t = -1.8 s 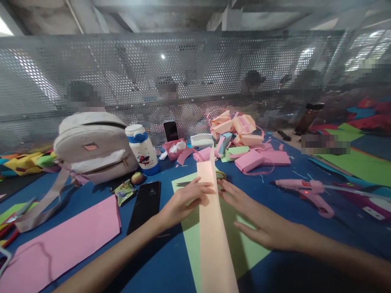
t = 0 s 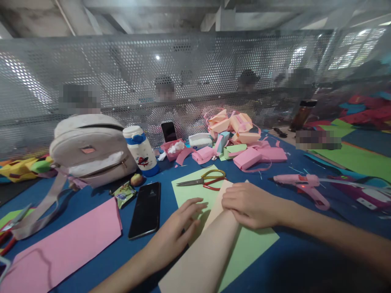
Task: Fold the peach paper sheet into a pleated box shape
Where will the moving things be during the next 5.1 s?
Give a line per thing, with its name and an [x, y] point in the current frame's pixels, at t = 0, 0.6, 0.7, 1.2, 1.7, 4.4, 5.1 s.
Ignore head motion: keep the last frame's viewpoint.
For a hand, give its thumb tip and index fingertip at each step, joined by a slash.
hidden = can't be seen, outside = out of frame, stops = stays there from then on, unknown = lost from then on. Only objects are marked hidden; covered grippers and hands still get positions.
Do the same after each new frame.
peach paper sheet: [209, 248] [243, 246] [242, 242] [229, 229] [222, 240] stops
white tissue: hidden hidden hidden [193, 127] [200, 167] [221, 227] [202, 209]
left hand: [198, 222]/[209, 209] [218, 251]/[224, 211] [208, 251]/[228, 215] [205, 215]/[224, 205] unknown
right hand: [232, 212]/[232, 216] [198, 146]/[195, 145] [196, 144]/[194, 142] [192, 123]/[192, 120] [197, 162]/[200, 151] [242, 247]/[222, 223] [243, 223]/[240, 233]

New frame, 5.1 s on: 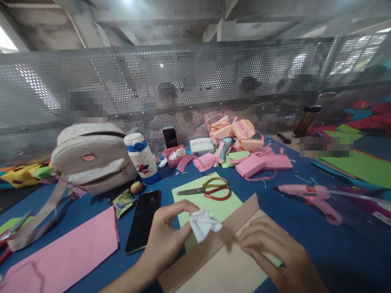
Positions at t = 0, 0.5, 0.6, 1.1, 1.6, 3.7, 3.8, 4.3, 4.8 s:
white tissue: [203, 225] [179, 179] [181, 178] [196, 174] [198, 171] hidden hidden hidden hidden
left hand: [199, 217]/[200, 219] [176, 179]/[180, 176] [178, 178]/[183, 175] [198, 173]/[197, 170] [200, 169]/[199, 164] unknown
right hand: [249, 242]/[245, 254] [250, 236]/[245, 246] [253, 235]/[245, 243] [210, 161]/[205, 160] [200, 155]/[201, 151] [200, 152]/[200, 147] [199, 151]/[199, 147] unknown

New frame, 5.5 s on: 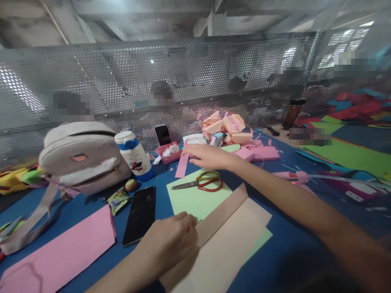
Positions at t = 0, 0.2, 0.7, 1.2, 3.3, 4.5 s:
left hand: [189, 241]/[190, 234] [179, 229]/[178, 235] [183, 223]/[184, 229] [195, 223]/[194, 223] [189, 285]/[191, 237] [176, 275]/[183, 251]
right hand: [194, 160]/[183, 158] [217, 209]/[212, 205] [224, 198]/[223, 200] [226, 206]/[221, 211] [253, 253]/[239, 203] [250, 234]/[239, 200]

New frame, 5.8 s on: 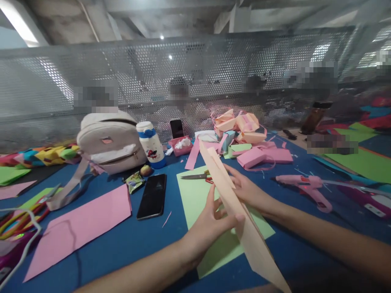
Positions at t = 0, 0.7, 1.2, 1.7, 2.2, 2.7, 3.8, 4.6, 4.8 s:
peach paper sheet: [235, 212] [229, 225] [221, 217] [219, 210] [215, 206] [212, 202] stops
left hand: [242, 213]/[212, 183] [197, 234]/[198, 244] [195, 226]/[196, 238] [196, 222]/[202, 229] [189, 210]/[193, 211] [220, 256]/[221, 214] [209, 229]/[220, 214] [207, 230]/[208, 210] [208, 229]/[206, 208]
right hand: [221, 188]/[216, 165] [216, 199]/[202, 192] [252, 228]/[246, 227] [246, 209]/[246, 215] [236, 198]/[240, 201] [234, 199]/[234, 201] [229, 220]/[214, 203] [229, 214]/[215, 204] [229, 214]/[215, 203]

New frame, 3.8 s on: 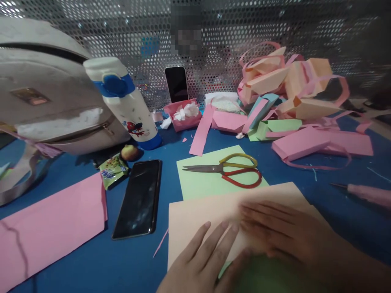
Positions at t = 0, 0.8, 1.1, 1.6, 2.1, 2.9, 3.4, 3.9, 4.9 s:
peach paper sheet: [235, 224] [234, 222] [232, 221] [233, 226] [233, 226] [233, 228] [235, 226] [232, 233] [247, 230]
left hand: [231, 270]/[250, 249] [225, 266]/[226, 230] [227, 269]/[224, 227] [221, 259]/[224, 234] [215, 261]/[237, 244] [210, 256]/[226, 240] [215, 262]/[231, 242] [193, 231]/[199, 206] [208, 275]/[234, 254]
right hand: [262, 252]/[240, 224] [263, 243]/[240, 223] [262, 243]/[240, 223] [262, 246]/[238, 224] [259, 254]/[237, 225] [258, 246]/[236, 232] [264, 240]/[244, 218] [261, 242]/[251, 226] [235, 263]/[241, 251]

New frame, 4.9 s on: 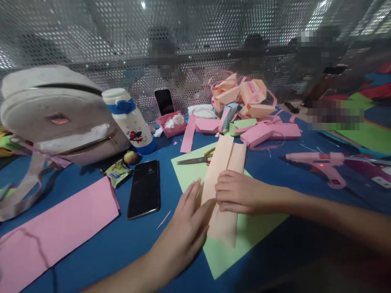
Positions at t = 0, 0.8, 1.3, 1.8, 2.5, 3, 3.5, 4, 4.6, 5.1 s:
left hand: [202, 220]/[216, 202] [199, 240]/[210, 237] [201, 248]/[212, 235] [198, 248]/[211, 234] [206, 253]/[215, 234] [205, 252]/[215, 234] [207, 256]/[214, 236] [210, 268]/[218, 233] [208, 270]/[222, 236] [208, 265]/[223, 236]
right hand: [218, 210]/[223, 206] [212, 222]/[218, 215] [213, 224]/[219, 216] [212, 224]/[216, 217] [209, 219]/[214, 216] [209, 220]/[212, 214] [212, 206]/[218, 202] [213, 208]/[217, 200] stops

